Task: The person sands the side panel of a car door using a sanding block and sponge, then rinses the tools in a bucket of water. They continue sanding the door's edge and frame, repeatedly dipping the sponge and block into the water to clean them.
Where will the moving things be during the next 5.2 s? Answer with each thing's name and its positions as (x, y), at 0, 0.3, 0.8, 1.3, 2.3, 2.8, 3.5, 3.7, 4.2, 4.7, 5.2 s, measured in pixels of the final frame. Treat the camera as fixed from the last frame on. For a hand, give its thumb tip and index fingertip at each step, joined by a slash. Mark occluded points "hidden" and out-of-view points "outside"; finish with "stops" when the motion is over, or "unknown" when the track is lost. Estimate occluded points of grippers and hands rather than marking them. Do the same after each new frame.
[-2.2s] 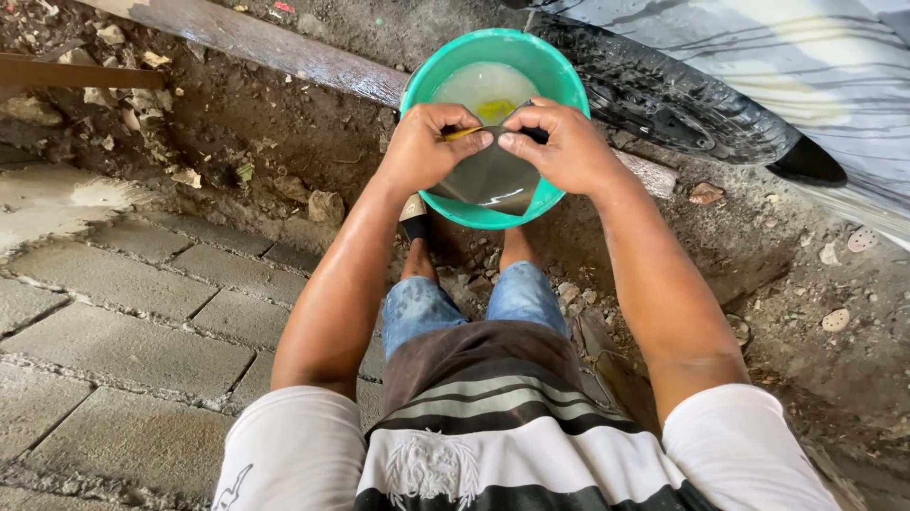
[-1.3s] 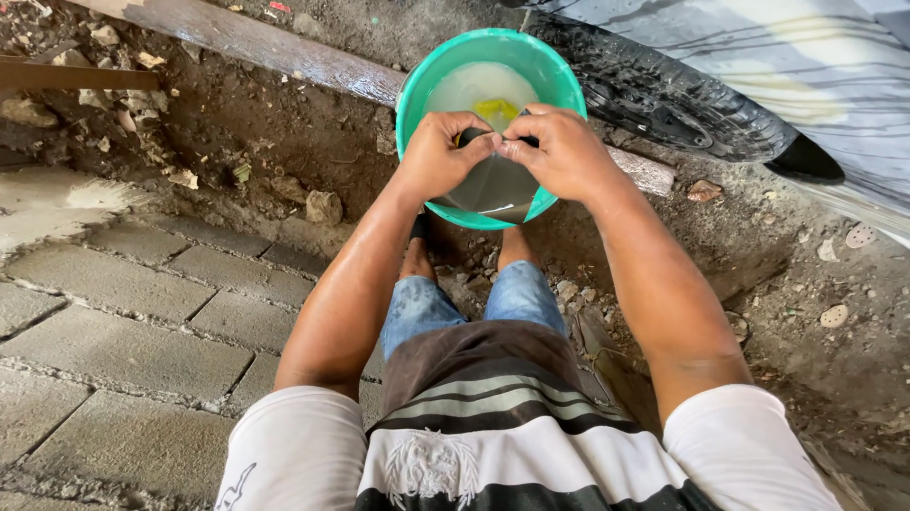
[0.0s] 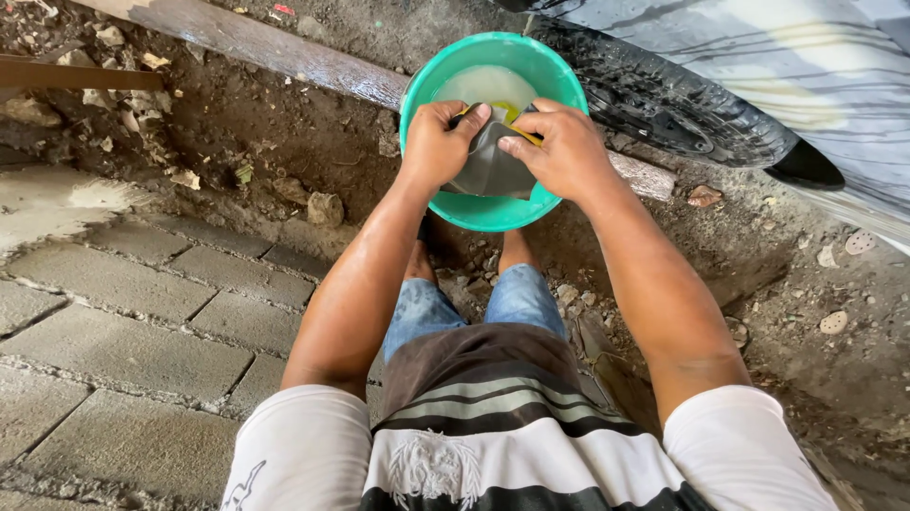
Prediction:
grey sandpaper with yellow backing and sanding block: (492, 159) (490, 170) (493, 161) (503, 145) (529, 145) (511, 181) (531, 133) (506, 153) (479, 116) stops
grey sandpaper piece with yellow backing: hidden hidden hidden hidden (483, 115) (463, 109) (491, 172) (491, 172) (491, 172) hidden hidden
left hand: (487, 111)/(479, 128) (495, 140)/(494, 138) (494, 122)/(497, 125) (484, 104)/(475, 118) (471, 97)/(466, 114) (450, 90)/(446, 107) (478, 173)/(461, 115) (493, 152)/(483, 121) (453, 127)/(443, 124) (462, 133)/(461, 126) (452, 126)/(458, 125)
right hand: (502, 147)/(516, 135) (504, 153)/(518, 146) (506, 144)/(513, 134) (516, 139)/(519, 138) (520, 150)/(523, 135) (524, 169)/(518, 157) (526, 138)/(527, 120) (499, 165)/(501, 144) (518, 123)/(545, 72) (511, 123)/(513, 88) (514, 126)/(510, 88)

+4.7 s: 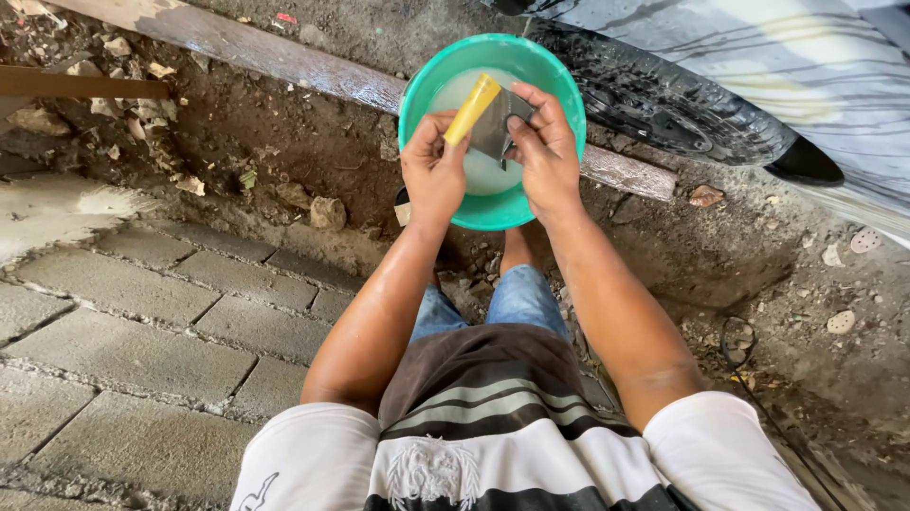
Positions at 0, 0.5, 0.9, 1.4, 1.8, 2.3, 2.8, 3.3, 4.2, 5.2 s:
grey sandpaper with yellow backing and sanding block: (488, 116) (486, 118) (491, 123) (487, 126) (482, 126) (488, 132) (490, 133) (490, 128) (496, 149) (492, 147)
left hand: (463, 132)/(462, 126) (454, 126)/(459, 125) (466, 138)/(467, 126) (453, 131)/(457, 127) (445, 126)/(453, 123) (451, 132)/(425, 117) (450, 130)/(445, 124) (475, 140)/(460, 110) (474, 153)/(473, 143) (486, 164)/(459, 149)
right hand: (512, 124)/(515, 88) (515, 126)/(512, 88) (510, 128)/(517, 85) (514, 128)/(520, 94) (513, 130)/(517, 96) (514, 133)/(526, 106) (513, 133)/(518, 104) (512, 135)/(514, 102) (525, 134)/(525, 125) (514, 148)/(527, 138)

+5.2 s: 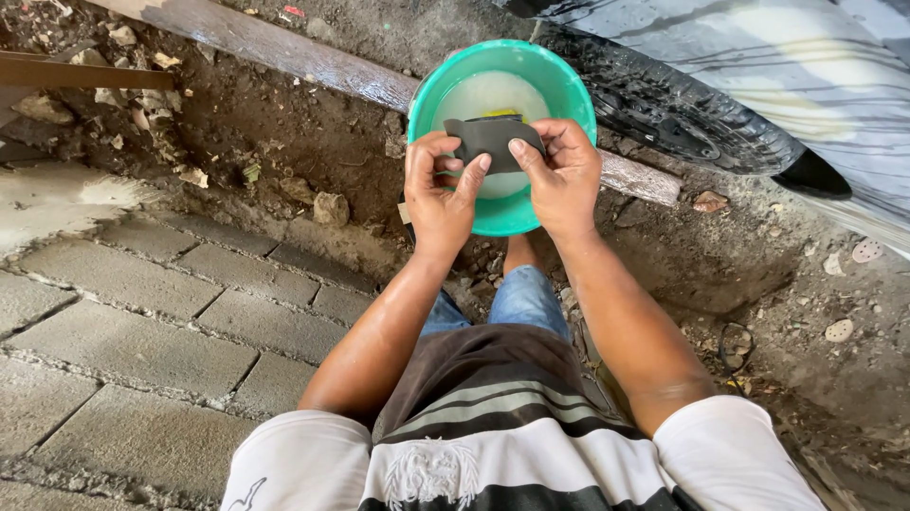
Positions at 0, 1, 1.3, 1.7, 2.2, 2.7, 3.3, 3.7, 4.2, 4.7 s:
grey sandpaper with yellow backing and sanding block: (493, 143) (500, 145) (501, 145) (496, 143) (497, 156) (499, 166) (521, 159) (537, 157) (548, 155) (557, 154)
yellow and grey sponge cloth: (502, 114) (502, 114) (502, 114) (502, 114) (502, 114) (502, 114) (502, 114) (490, 125) (516, 164) (534, 171)
left hand: (487, 161)/(460, 146) (484, 158)/(483, 143) (484, 156)/(481, 143) (478, 145)/(478, 135) (482, 159)/(484, 135) (483, 159)/(491, 148) (482, 128)/(489, 120) (485, 141)/(485, 124) (525, 200)/(526, 176) (540, 170)/(513, 115)
right hand: (515, 144)/(528, 134) (528, 132)/(539, 124) (531, 131)/(528, 125) (511, 145)/(515, 134) (511, 146)/(506, 127) (518, 165)/(520, 146) (531, 172)/(536, 165) (520, 168)/(537, 147) (539, 138)/(528, 145) (563, 154)/(551, 145)

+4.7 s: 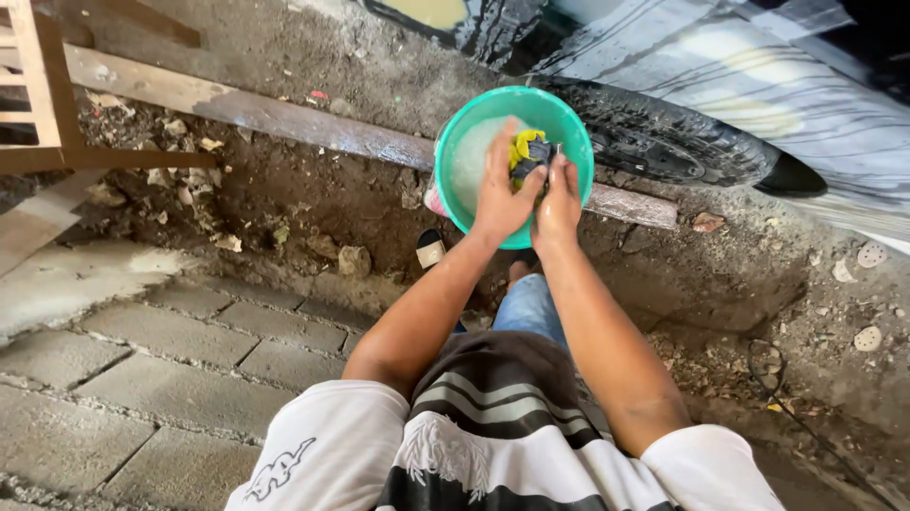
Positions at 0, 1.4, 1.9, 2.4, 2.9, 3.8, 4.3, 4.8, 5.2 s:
grey sandpaper with yellow backing and sanding block: (555, 159) (536, 207) (538, 208) (571, 81) outside outside outside outside outside
yellow and grey sponge cloth: (529, 152) (526, 190) (524, 221) (529, 88) hidden hidden hidden hidden hidden
left hand: (539, 169)/(510, 123) (496, 161)/(510, 166) (503, 181)/(501, 175) (554, 45)/(549, 26) outside unknown
right hand: (560, 159)/(549, 152) (524, 199)/(528, 186) (526, 199)/(525, 192) (562, 106)/(577, 83) outside outside outside outside outside

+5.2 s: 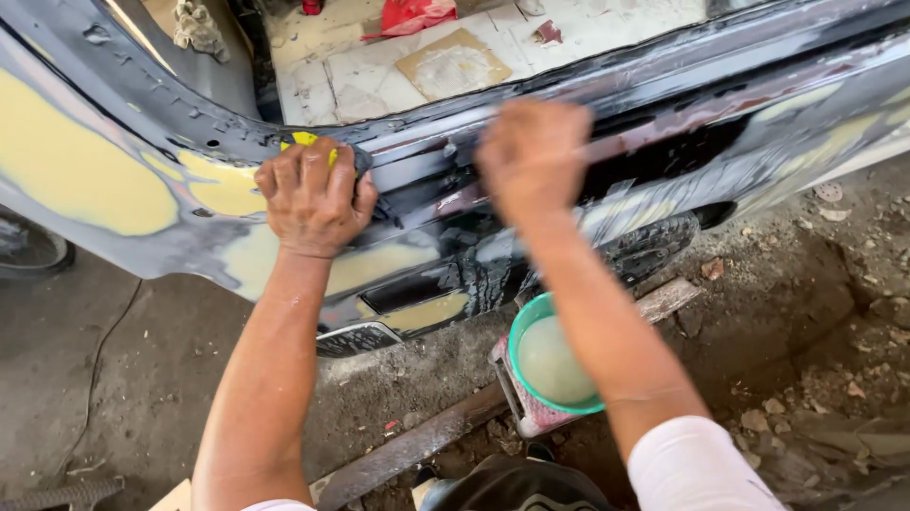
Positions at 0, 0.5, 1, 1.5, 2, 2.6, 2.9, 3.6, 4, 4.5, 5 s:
grey sandpaper with yellow backing and sanding block: (519, 131) (478, 150) (447, 137) (410, 145) (395, 135) (393, 138) (472, 136) (411, 149) (379, 141) (386, 143) (596, 103)
yellow and grey sponge cloth: (324, 156) (314, 163) (298, 154) (310, 152) (309, 150) (303, 153) (310, 163) (311, 155) (308, 155) (313, 155) (448, 118)
left hand: (365, 176)/(344, 149) (348, 171)/(335, 150) (336, 154)/(320, 141) (349, 155)/(333, 142) (353, 153)/(338, 141) (344, 156)/(327, 144) (340, 158)/(325, 148) (347, 157)/(331, 147) (346, 158)/(331, 146) (350, 160)/(335, 148) (484, 129)/(477, 110)
right hand: (491, 135)/(497, 121) (457, 145)/(459, 131) (427, 134)/(430, 116) (403, 163)/(404, 148) (391, 162)/(390, 141) (390, 167)/(388, 147) (451, 142)/(452, 122) (399, 165)/(397, 145) (373, 169)/(373, 151) (378, 174)/(376, 152) (588, 107)/(594, 89)

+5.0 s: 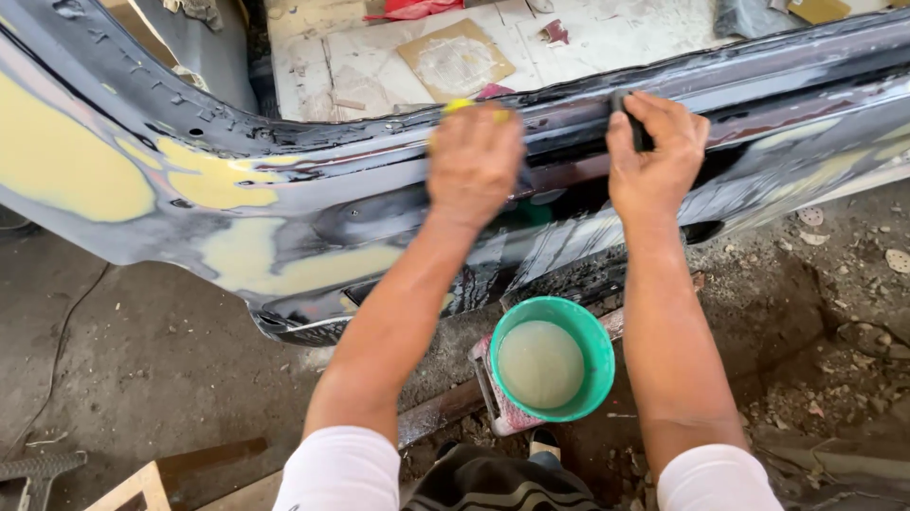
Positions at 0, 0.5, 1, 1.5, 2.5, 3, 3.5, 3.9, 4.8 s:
grey sandpaper with yellow backing and sanding block: (628, 119) (613, 124) (495, 133) (447, 156) (443, 152) (444, 160) (411, 152) (603, 137) (775, 91)
yellow and grey sponge cloth: (476, 121) (398, 134) (278, 166) (275, 170) (278, 169) (274, 170) (266, 167) (457, 137) (571, 91)
left hand: (512, 135)/(508, 116) (422, 160)/(429, 134) (305, 165)/(296, 148) (311, 168)/(295, 154) (315, 167)/(302, 152) (314, 170)/(301, 156) (313, 167)/(299, 154) (501, 145)/(494, 128) (589, 116)/(598, 95)
right hand: (620, 123)/(629, 105) (597, 124)/(607, 105) (471, 154)/(472, 135) (422, 177)/(423, 159) (419, 167)/(419, 149) (423, 180)/(421, 158) (397, 177)/(396, 151) (586, 138)/(595, 116) (754, 95)/(765, 77)

